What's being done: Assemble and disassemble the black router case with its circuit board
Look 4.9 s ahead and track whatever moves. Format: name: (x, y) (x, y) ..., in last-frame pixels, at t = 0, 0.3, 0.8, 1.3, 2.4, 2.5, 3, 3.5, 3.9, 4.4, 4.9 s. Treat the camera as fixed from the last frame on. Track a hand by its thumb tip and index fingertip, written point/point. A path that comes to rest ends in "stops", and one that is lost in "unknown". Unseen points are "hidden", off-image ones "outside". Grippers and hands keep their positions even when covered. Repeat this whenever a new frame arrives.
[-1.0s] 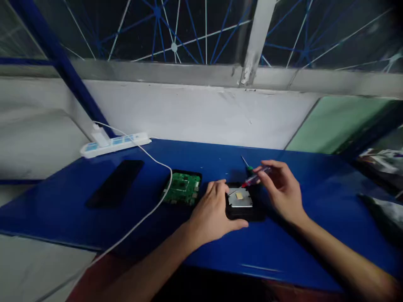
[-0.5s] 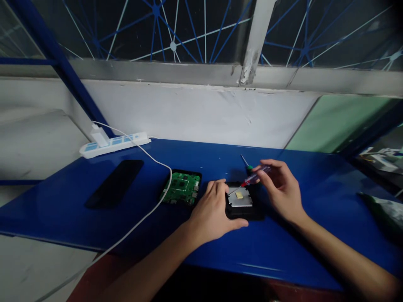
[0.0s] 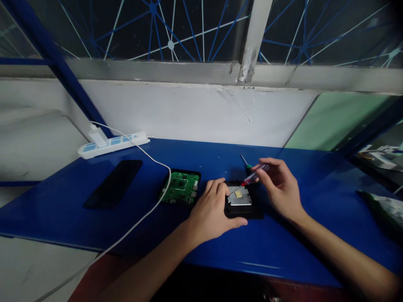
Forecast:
red screwdriver with clear handle: (250, 178) (249, 179) (252, 181) (251, 189) (250, 185) (251, 185) (250, 185) (250, 182) (245, 181) (234, 175) (238, 177)
left hand: (244, 225)/(230, 198) (244, 225)/(230, 200) (245, 224)/(231, 198) (245, 225)/(231, 199) (244, 224)/(230, 200) (244, 224)/(230, 200) (244, 223)/(230, 199) (246, 224)/(231, 198) (246, 225)/(230, 199) (246, 224)/(232, 187) (249, 231)/(236, 191)
right hand: (258, 171)/(260, 161) (259, 170)/(261, 161) (261, 176)/(265, 165) (255, 191)/(263, 181) (256, 187)/(263, 175) (256, 187)/(262, 174) (256, 186)/(263, 173) (257, 178)/(263, 165) (251, 180)/(253, 164) (238, 175)/(233, 155) (242, 174)/(245, 156)

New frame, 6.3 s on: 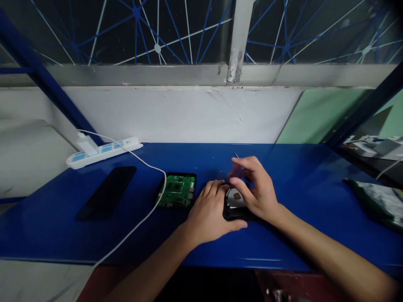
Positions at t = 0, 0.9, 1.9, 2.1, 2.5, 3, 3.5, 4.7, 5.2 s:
right hand: (233, 180)/(232, 160) (238, 175)/(239, 150) (242, 174)/(233, 157) (244, 174)/(237, 152) (231, 179)/(234, 163) (232, 176)/(231, 159) (235, 177)/(234, 155) (234, 177)/(231, 155) (228, 178)/(226, 162)

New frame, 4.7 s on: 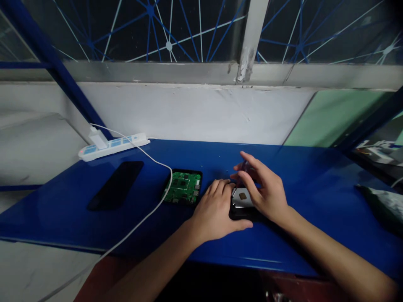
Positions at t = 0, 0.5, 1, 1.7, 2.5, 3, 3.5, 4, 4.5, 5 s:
red screwdriver with clear handle: (241, 174) (240, 173) (244, 173) (276, 163) (283, 164) (283, 172) stops
green circuit board: (183, 186) (183, 186) (183, 186) (183, 186) (183, 186) (183, 186) (186, 184) (190, 192) (217, 194) (225, 192)
black router case tray: (183, 190) (183, 190) (183, 190) (183, 190) (183, 190) (183, 190) (185, 188) (189, 194) (218, 198) (226, 195)
left hand: (251, 227)/(240, 186) (251, 227)/(240, 187) (250, 227)/(240, 188) (252, 229)/(237, 187) (254, 233)/(246, 192) (282, 234)/(267, 192) (205, 211)/(197, 186) (211, 234)/(202, 199) (249, 243)/(231, 202) (231, 211)/(224, 175)
right hand: (242, 176)/(240, 154) (236, 177)/(234, 161) (239, 177)/(234, 159) (272, 164)/(272, 159) (274, 159)/(278, 154) (278, 157)/(278, 153) (280, 155)/(276, 154) (281, 155)/(277, 156) (282, 156)/(278, 158) (277, 157)/(274, 157)

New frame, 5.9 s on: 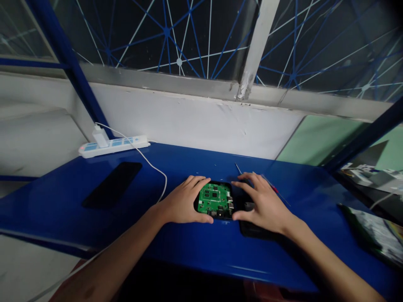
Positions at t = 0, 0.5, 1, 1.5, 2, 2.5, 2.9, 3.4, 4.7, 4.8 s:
green circuit board: (215, 200) (216, 202) (217, 200) (218, 200) (221, 193) (221, 191) (221, 195) (223, 191) (223, 188) (223, 188)
black router case tray: (215, 202) (216, 204) (216, 206) (216, 207) (216, 209) stops
left hand: (213, 224)/(213, 180) (213, 228)/(212, 179) (211, 227)/(209, 177) (212, 227)/(209, 176) (213, 227)/(208, 171) (210, 209)/(209, 164) (210, 217)/(209, 164) (212, 210)/(211, 166) stops
right hand: (233, 216)/(233, 184) (230, 231)/(230, 200) (231, 229)/(229, 196) (237, 210)/(228, 183) (238, 205)/(236, 174) (238, 203)/(243, 166) (239, 206)/(242, 167) (231, 220)/(244, 167) (232, 210)/(244, 166) (232, 210)/(245, 166)

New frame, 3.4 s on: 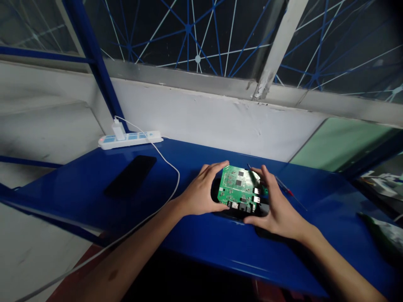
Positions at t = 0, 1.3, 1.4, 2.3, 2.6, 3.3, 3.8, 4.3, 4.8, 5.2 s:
green circuit board: (239, 189) (239, 185) (239, 186) (250, 191) (250, 191) (241, 184) (238, 187) (238, 187) (239, 186) (246, 187)
left hand: (226, 207)/(229, 163) (226, 204)/(231, 164) (227, 205)/(232, 164) (246, 214)/(255, 169) (254, 226)/(248, 162) (228, 200)/(229, 160) (227, 203)/(235, 167) (227, 203)/(235, 169) (227, 201)/(236, 168) (232, 200)/(262, 173)
right hand: (246, 218)/(263, 166) (247, 209)/(263, 164) (247, 208)/(264, 164) (248, 231)/(274, 164) (246, 221)/(264, 166) (248, 206)/(263, 163) (248, 210)/(261, 164) (248, 210)/(260, 164) (247, 209)/(260, 163) (249, 206)/(266, 163)

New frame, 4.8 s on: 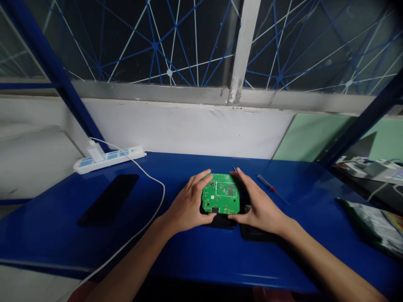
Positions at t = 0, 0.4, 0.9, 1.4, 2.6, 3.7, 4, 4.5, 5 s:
green circuit board: (220, 194) (227, 194) (229, 189) (226, 192) (220, 195) (217, 197) (217, 202) (218, 206) (217, 206)
black router case tray: (219, 220) (219, 220) (219, 220) (219, 220) (219, 220) (217, 214) (214, 213) stops
left hand: (212, 210)/(214, 176) (217, 208)/(238, 179) (233, 214)/(224, 164) (228, 218)/(216, 162) (214, 214)/(215, 176) (207, 227)/(203, 174) (206, 230)/(204, 180) (206, 230)/(206, 181) (206, 232)/(208, 184)
right hand: (231, 215)/(237, 168) (234, 212)/(241, 167) (233, 228)/(247, 165) (231, 220)/(242, 166) (231, 218)/(233, 173) (237, 210)/(235, 169) (238, 215)/(232, 173) (237, 218)/(229, 177) (236, 217)/(227, 178)

